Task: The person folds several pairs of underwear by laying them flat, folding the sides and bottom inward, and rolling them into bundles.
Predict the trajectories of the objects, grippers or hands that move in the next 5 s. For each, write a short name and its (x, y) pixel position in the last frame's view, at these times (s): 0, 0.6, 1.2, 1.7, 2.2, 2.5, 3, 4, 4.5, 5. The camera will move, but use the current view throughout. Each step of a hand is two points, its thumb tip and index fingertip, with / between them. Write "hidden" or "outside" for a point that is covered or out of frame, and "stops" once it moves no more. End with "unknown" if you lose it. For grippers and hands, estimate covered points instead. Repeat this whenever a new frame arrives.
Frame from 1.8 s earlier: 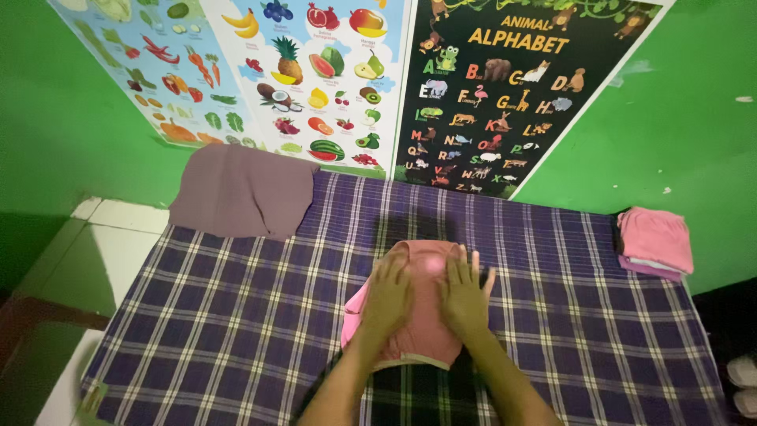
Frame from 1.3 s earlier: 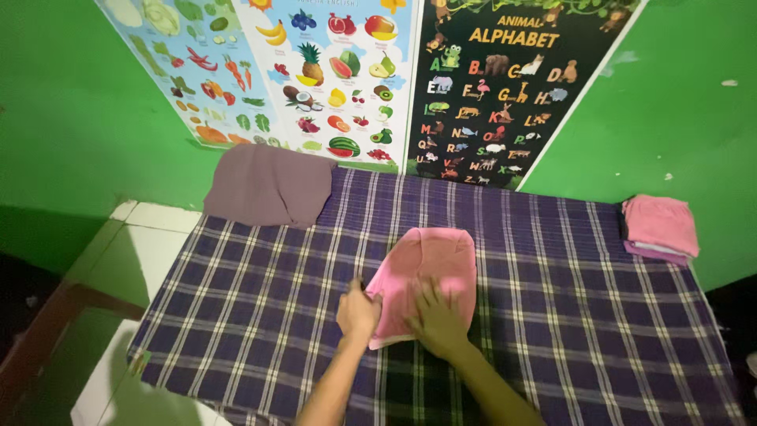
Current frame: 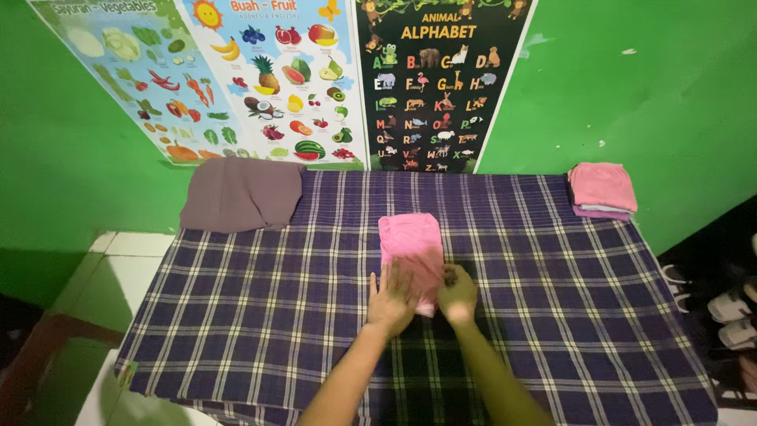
pink underwear: (412, 260) (411, 258) (407, 257) (406, 287) (403, 283) (397, 278) (420, 279) (554, 272) (615, 191) (615, 184)
left hand: (417, 294)/(409, 270) (415, 296)/(408, 264) (411, 293)/(405, 287) (405, 291)/(415, 294) (399, 268)/(381, 257) (389, 266)/(370, 262) (406, 256)/(408, 256) (521, 246)/(535, 248) (574, 178)/(587, 182) (596, 191)/(583, 181)
right hand: (441, 283)/(444, 267) (415, 296)/(416, 268) (438, 307)/(429, 280) (437, 309)/(429, 302) (417, 265)/(426, 272) (411, 260)/(429, 250) (440, 257)/(433, 262) (581, 262)/(560, 259) (633, 191)/(634, 184) (621, 194)/(634, 179)

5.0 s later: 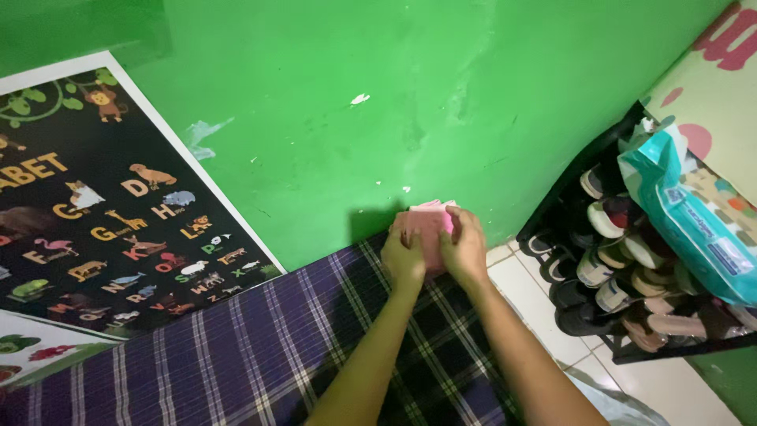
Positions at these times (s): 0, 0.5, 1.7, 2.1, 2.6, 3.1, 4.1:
left hand: (419, 232)/(404, 222) (407, 235)/(389, 234) (533, 402)/(530, 378) outside outside outside outside
right hand: (442, 230)/(448, 208) (427, 236)/(437, 209) (547, 394)/(559, 352) outside outside outside outside

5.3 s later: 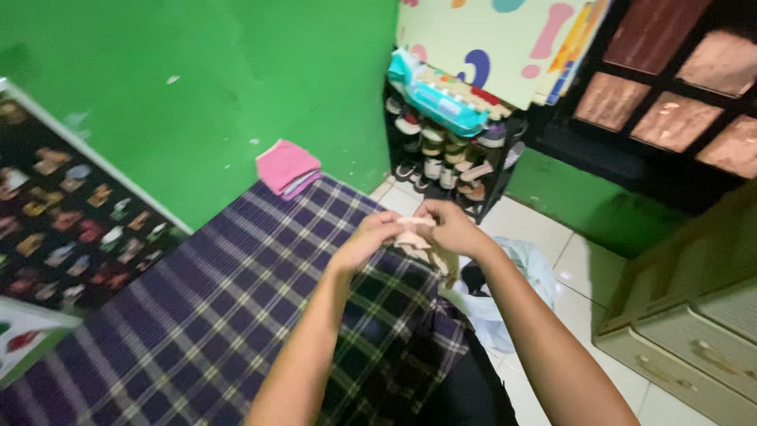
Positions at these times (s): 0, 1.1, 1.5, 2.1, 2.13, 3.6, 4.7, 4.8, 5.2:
pale peach underwear: (421, 243) (231, 346) (57, 283) (175, 374) (174, 374) (148, 362) (191, 380) (188, 382) (161, 401)
left hand: (404, 224)/(409, 228) (158, 386)/(149, 398) (3, 379)/outside outside outside outside outside outside (95, 422)/(106, 416)
right hand: (416, 230)/(418, 224) (237, 293)/(270, 291) (177, 282)/(156, 251) (235, 372)/(235, 357) (234, 373)/(234, 358) (214, 279)/(211, 274) (226, 378)/(216, 361) (214, 391)/(194, 372) (158, 402)/(176, 403)

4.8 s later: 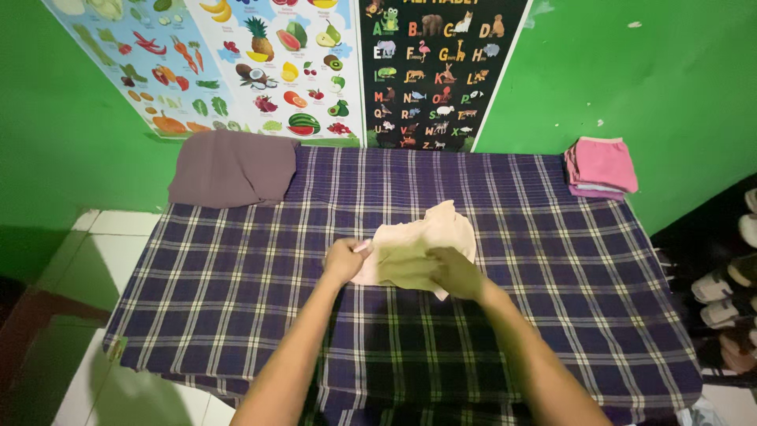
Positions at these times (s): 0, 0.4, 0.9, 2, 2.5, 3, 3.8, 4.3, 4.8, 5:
pale peach underwear: (418, 251) (423, 252) (425, 264) (422, 240) (426, 237) (431, 218) (435, 229) (440, 230) (440, 172) (440, 171)
left hand: (374, 248)/(366, 250) (396, 226)/(399, 228) (367, 230)/(359, 241) (343, 243)/(346, 222) (337, 222)/(340, 221) (332, 176)/(337, 176) (342, 215)/(349, 215) (338, 209)/(346, 205) (310, 139)/(312, 136) (314, 168)/(318, 159)
right hand: (430, 274)/(428, 249) (417, 250)/(417, 259) (478, 265)/(502, 250) (481, 270)/(495, 256) (481, 258)/(490, 247) (512, 220)/(521, 216) (532, 211)/(537, 208) (539, 217)/(540, 210) (571, 157)/(579, 152) (558, 170)/(566, 165)

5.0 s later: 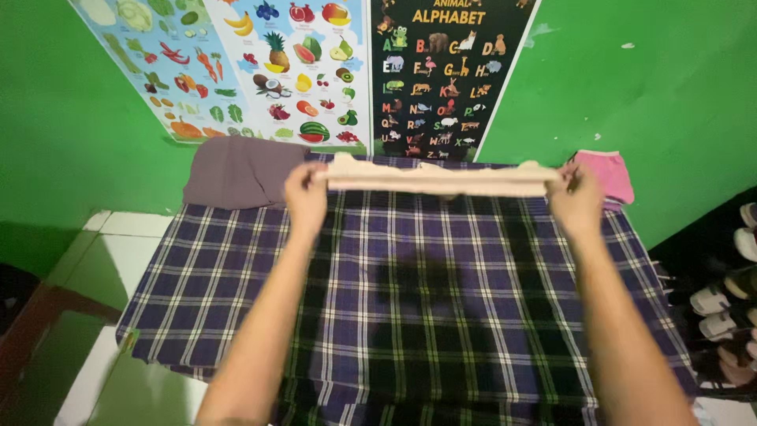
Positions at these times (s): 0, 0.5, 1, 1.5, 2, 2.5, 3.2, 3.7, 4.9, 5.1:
pale peach underwear: (440, 180) (416, 247) (415, 248) (410, 243) (423, 216) (435, 180) (419, 246) (418, 244) (419, 252) (419, 255)
left hand: (320, 174)/(324, 167) (329, 276)/(332, 258) (348, 264)/(343, 260) (319, 256)/(311, 257) (311, 179)/(314, 172) (319, 170)/(315, 169) (342, 282)/(339, 264) (398, 250)/(405, 238) (411, 214)/(414, 208) (414, 226)/(415, 210)
right hand: (551, 180)/(559, 176) (502, 278)/(510, 268) (489, 271)/(494, 264) (496, 261)/(500, 257) (547, 192)/(552, 175) (550, 189)/(554, 177) (492, 287)/(513, 265) (423, 262)/(428, 234) (425, 226)/(425, 210) (421, 232)/(427, 211)

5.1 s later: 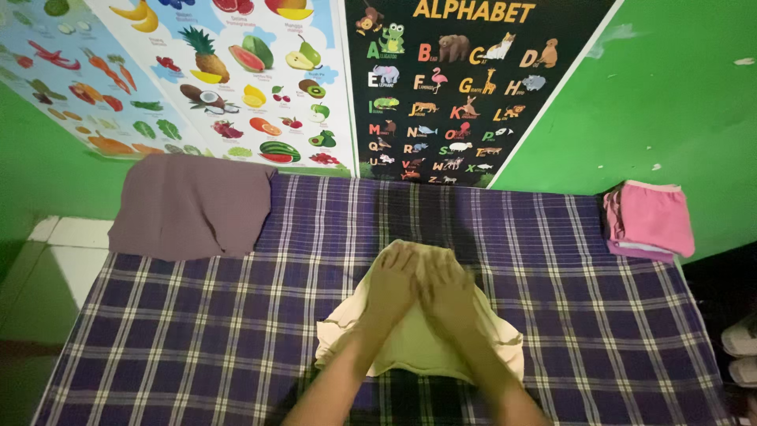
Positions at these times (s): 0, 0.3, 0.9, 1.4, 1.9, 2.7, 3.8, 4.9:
left hand: (414, 274)/(416, 251) (409, 265)/(408, 239) (421, 299)/(416, 269) (404, 294)/(399, 287) (399, 286)/(391, 283) (394, 317)/(385, 309) (391, 345)/(392, 335) (365, 351)/(371, 343)
right hand: (423, 281)/(431, 253) (428, 285)/(438, 254) (438, 314)/(444, 282) (459, 320)/(468, 315) (470, 303)/(478, 298) (457, 334)/(466, 319) (460, 356)/(464, 345) (504, 363)/(498, 349)

